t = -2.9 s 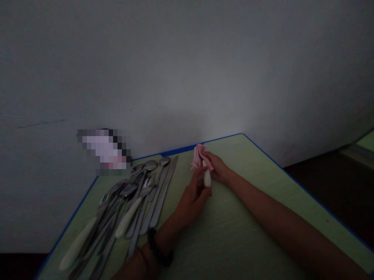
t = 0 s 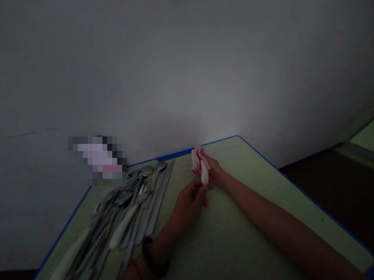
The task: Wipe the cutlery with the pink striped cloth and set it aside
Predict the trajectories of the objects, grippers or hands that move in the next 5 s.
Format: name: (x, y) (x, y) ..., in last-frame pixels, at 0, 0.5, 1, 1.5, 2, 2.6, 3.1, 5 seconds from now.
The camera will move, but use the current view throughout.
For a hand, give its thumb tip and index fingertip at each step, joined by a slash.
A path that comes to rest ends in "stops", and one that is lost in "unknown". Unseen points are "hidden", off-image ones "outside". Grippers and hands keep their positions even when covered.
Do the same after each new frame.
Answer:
white-handled fork: (204, 169) (203, 169) (204, 168) (198, 169) (196, 172) (195, 175) (200, 176) (196, 172)
left hand: (207, 185)/(210, 186) (208, 186)/(208, 191) (207, 187)/(207, 190) (198, 181)/(196, 172) (198, 182)/(199, 172) (199, 183)/(200, 174) (204, 185)/(206, 176) (201, 184)/(200, 176)
right hand: (200, 148)/(196, 156) (199, 149)/(196, 155) (200, 149)/(196, 154) (198, 160)/(198, 160) (196, 153)/(193, 159) (194, 158)/(192, 158) (199, 151)/(195, 161) (195, 157)/(194, 160)

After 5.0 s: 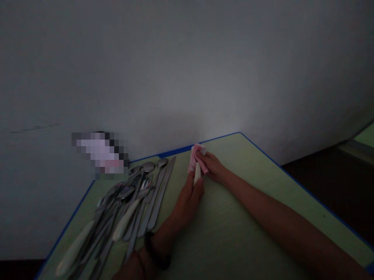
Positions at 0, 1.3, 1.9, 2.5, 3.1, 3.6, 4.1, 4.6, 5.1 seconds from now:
pink striped cloth: (197, 158) (198, 158) (194, 161) (194, 159) (199, 157) (198, 161) (197, 178) (212, 175) (224, 173)
white-handled fork: (198, 168) (201, 170) (192, 168) (193, 166) (200, 164) (198, 162) (191, 172) (204, 174) (216, 177)
left hand: (202, 181)/(201, 172) (205, 182)/(208, 178) (191, 176)/(190, 172) (195, 176)/(193, 166) (200, 180)/(201, 176) (197, 175)/(195, 188) (179, 170)/(183, 179) (189, 172)/(192, 183) (202, 180)/(201, 196)
right hand: (196, 153)/(195, 157) (199, 150)/(194, 161) (194, 157)/(188, 160) (195, 153)/(192, 158) (202, 148)/(197, 154) (198, 152)/(195, 157) (190, 175)/(191, 180) (207, 178)/(210, 181) (223, 180)/(224, 177)

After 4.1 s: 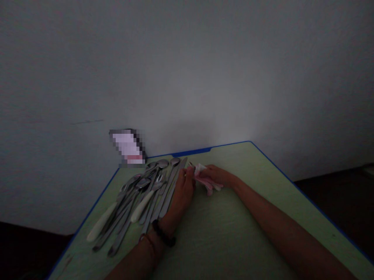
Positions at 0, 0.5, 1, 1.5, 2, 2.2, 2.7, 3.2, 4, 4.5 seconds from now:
pink striped cloth: (206, 179) (220, 178) (232, 177) (222, 186) (226, 179) (227, 175) (223, 175) (217, 182) (220, 180) (215, 187)
white-handled fork: (200, 173) (213, 176) (224, 180) (217, 184) (220, 181) (219, 176) (214, 174) (211, 177) (210, 175) (215, 186)
left hand: (191, 169)/(193, 177) (200, 172)/(201, 182) (210, 180)/(208, 196) (209, 180)/(207, 195) (209, 177)/(206, 194) (204, 173)/(204, 192) (196, 169)/(200, 170) (197, 168)/(195, 178) (193, 165)/(191, 178) (204, 173)/(197, 186)
right hand: (199, 175)/(201, 180) (215, 180)/(217, 183) (231, 183)/(232, 181) (214, 191)/(216, 190) (219, 182)/(222, 184) (225, 177)/(222, 178) (217, 171)/(219, 177) (211, 177)/(211, 184) (214, 178)/(214, 182) (205, 187)/(209, 188)

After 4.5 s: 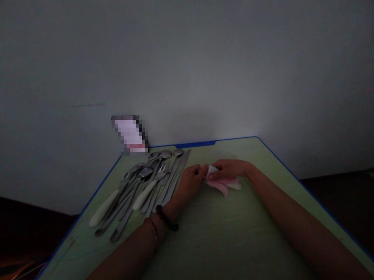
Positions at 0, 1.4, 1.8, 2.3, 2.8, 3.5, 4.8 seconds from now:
pink striped cloth: (220, 180) (226, 172) (225, 174) (222, 173) (224, 173) (225, 177) (225, 179)
white-handled fork: (220, 180) (222, 168) (224, 172) (220, 170) (221, 170) (223, 174) (223, 175)
left hand: (209, 166)/(201, 178) (206, 161)/(205, 159) (210, 164)/(207, 163) (204, 159)/(201, 156) (207, 161)/(204, 159) (214, 168)/(212, 175) (213, 170)/(209, 181)
right hand: (210, 180)/(213, 182) (221, 171)/(218, 172) (217, 172)/(215, 173) (213, 169)/(213, 172) (216, 172)/(215, 173) (218, 178)/(216, 177) (218, 179)/(216, 178)

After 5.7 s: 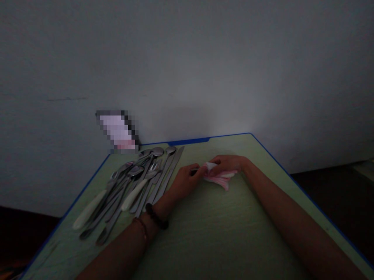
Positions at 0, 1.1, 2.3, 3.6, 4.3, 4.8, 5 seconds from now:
pink striped cloth: (218, 176) (217, 175) (215, 168) (228, 164) (226, 164) (219, 163) (219, 163)
white-handled fork: (216, 172) (216, 172) (210, 165) (207, 163) (196, 160) (191, 157) (196, 160)
left hand: (206, 168)/(201, 178) (204, 166)/(198, 182) (202, 162)/(199, 176) (191, 157)/(190, 169) (191, 154)/(193, 162) (185, 153)/(187, 160) (191, 155)/(192, 161)
right hand: (210, 176)/(209, 176) (209, 176)/(208, 177) (210, 169)/(210, 166) (221, 168)/(222, 169) (219, 171)/(217, 170) (210, 166)/(206, 163) (203, 162)/(201, 163)

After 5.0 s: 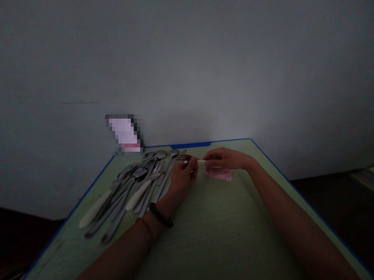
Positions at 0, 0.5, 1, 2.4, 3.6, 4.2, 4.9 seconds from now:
pink striped cloth: (219, 173) (219, 173) (219, 173) (219, 173) (203, 173) (202, 172) (213, 153)
white-handled fork: (201, 162) (234, 147) (247, 149) (252, 146) stops
white-handled fork: (144, 187) (144, 187) (144, 187) (144, 187) hidden (177, 182) (187, 176)
left hand: (195, 158)/(196, 164) (208, 171)/(210, 170) (209, 179)/(214, 171) (209, 180)/(214, 171) unknown
right hand: (206, 165)/(204, 166) (239, 148)/(239, 153) (248, 155)/(249, 153) (257, 144)/(257, 145) (186, 182)/(183, 170) (207, 169)/(207, 161) (213, 154)/(218, 151)

